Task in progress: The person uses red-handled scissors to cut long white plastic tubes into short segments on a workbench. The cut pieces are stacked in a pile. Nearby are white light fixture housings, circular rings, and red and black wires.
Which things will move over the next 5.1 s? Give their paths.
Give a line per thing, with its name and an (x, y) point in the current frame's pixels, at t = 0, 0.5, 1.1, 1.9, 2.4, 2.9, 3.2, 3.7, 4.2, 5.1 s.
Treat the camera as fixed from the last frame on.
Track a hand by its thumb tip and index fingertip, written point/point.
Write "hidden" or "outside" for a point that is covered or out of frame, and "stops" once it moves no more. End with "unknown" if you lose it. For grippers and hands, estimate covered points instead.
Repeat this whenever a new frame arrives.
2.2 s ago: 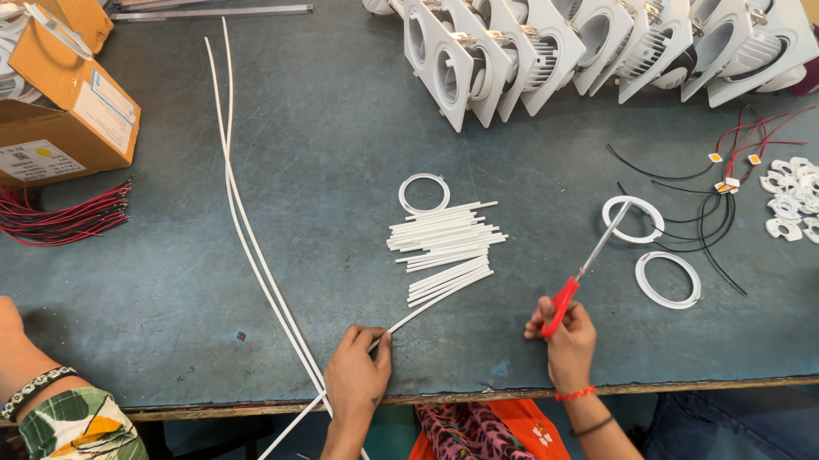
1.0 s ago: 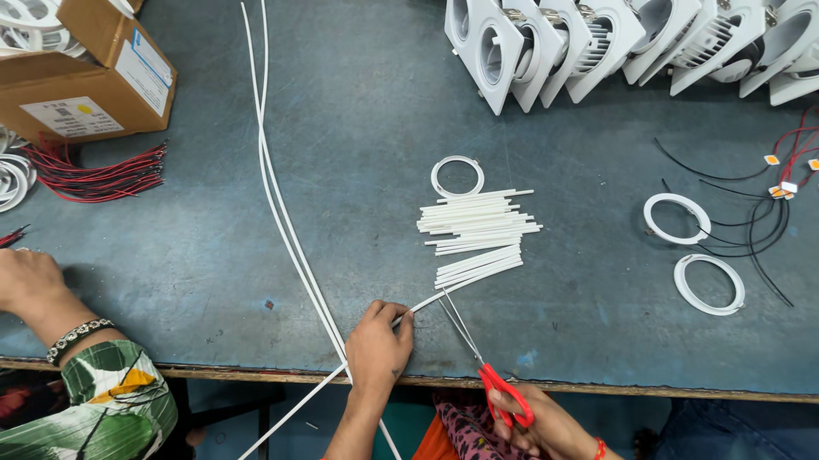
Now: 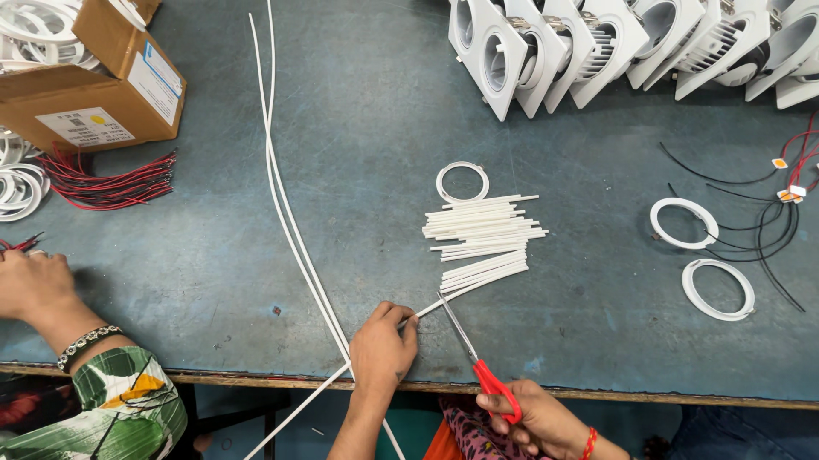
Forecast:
red-handled scissors: (480, 365) (479, 366) (500, 380) (513, 396) (522, 375) (539, 327) (537, 305) (589, 247) (599, 268) (602, 273)
long white plastic tube: (394, 330) (388, 335) (356, 360) (367, 308) (372, 292) (407, 382) (403, 372) (399, 306) (402, 300) (405, 298)
left hand: (414, 319)/(413, 317) (440, 301)/(436, 300) (438, 308)/(419, 293) (463, 253)/(439, 248) (464, 239)/(439, 223) (488, 362)/(488, 349) (486, 347)/(486, 338) (413, 303)/(410, 297) (416, 297)/(413, 292) (418, 295)/(413, 290)
right hand: (481, 395)/(485, 406) (481, 396)/(492, 410) (488, 421)/(493, 415) (582, 245)/(559, 234) outside (588, 315)/(583, 293) (510, 338)/(516, 324) (555, 266)/(565, 268) (563, 287)/(569, 289) (568, 290)/(569, 292)

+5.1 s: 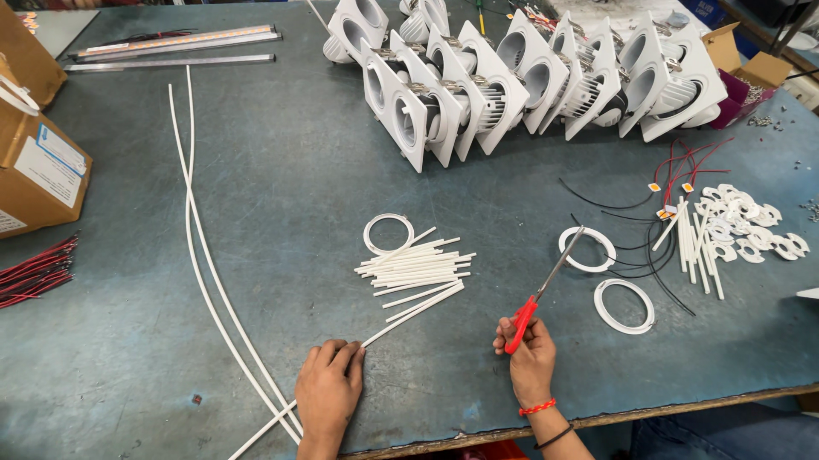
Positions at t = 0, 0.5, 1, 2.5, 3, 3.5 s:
long white plastic tube: (348, 356) (336, 365) (329, 373) (354, 352) stops
left hand: (361, 351)/(356, 346) (362, 349)/(358, 344) (365, 343)/(362, 340) (381, 319)/(376, 318) stops

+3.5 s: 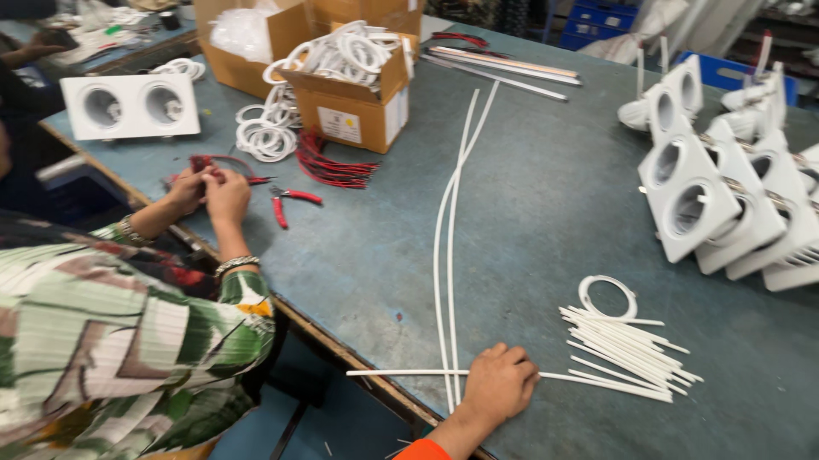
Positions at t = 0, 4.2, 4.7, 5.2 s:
long white plastic tube: (509, 373) (484, 365) (500, 368) (509, 377)
left hand: (549, 369)/(544, 366) (555, 369)/(548, 368) (555, 365)/(546, 366) (541, 381)/(536, 380)

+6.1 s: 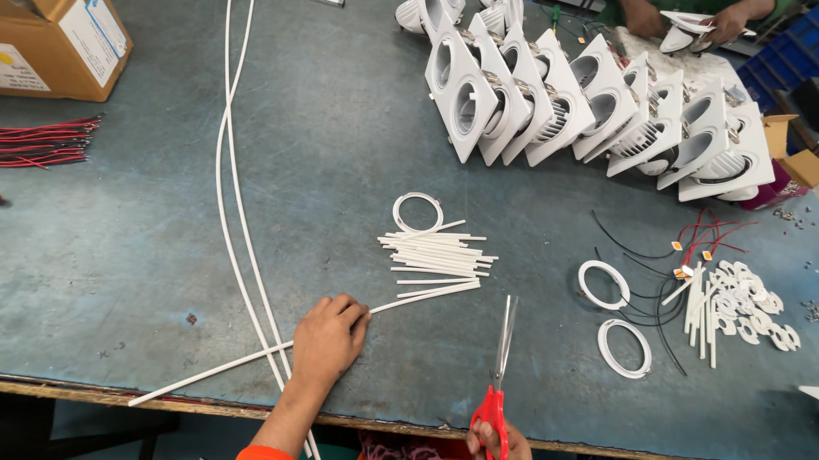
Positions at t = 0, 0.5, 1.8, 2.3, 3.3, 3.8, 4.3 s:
red-handled scissors: (495, 390) (446, 380) (436, 363) (437, 364) (510, 355) (546, 322) (539, 317)
long white plastic tube: (305, 340) (319, 333) (315, 332) (315, 333) (336, 417) (391, 354) (364, 334)
left hand: (367, 314)/(363, 313) (371, 313)/(369, 311) (372, 313)/(370, 312) (370, 311)/(368, 310) (429, 398)/(430, 384) (402, 358)/(402, 352) (371, 337)/(370, 331)
right hand: (476, 418)/(468, 420) (452, 408)/(458, 427) (441, 388)/(456, 412) (437, 404)/(453, 413) (467, 385)/(472, 369) (504, 340)/(509, 334) (497, 323)/(505, 322)

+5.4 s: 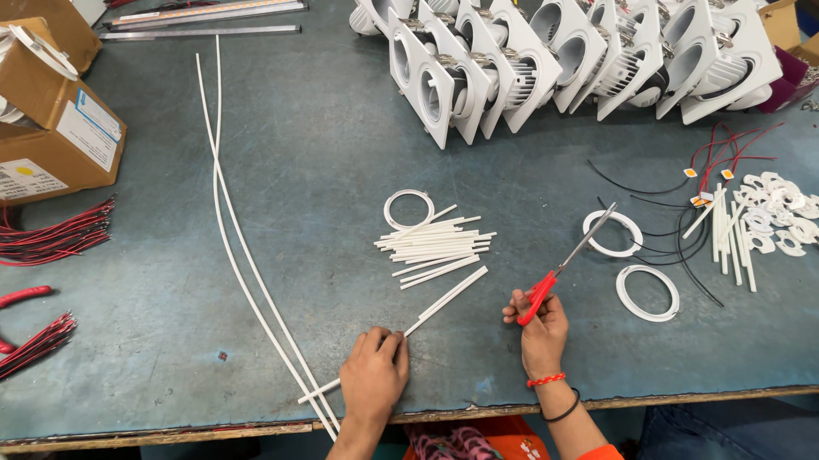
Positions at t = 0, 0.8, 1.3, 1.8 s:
red-handled scissors: (553, 276) (502, 377) (482, 377) (469, 372)
right hand: (520, 294)/(525, 294) (515, 402)/(526, 424) (494, 397)/(512, 424) (479, 395)/(494, 414)

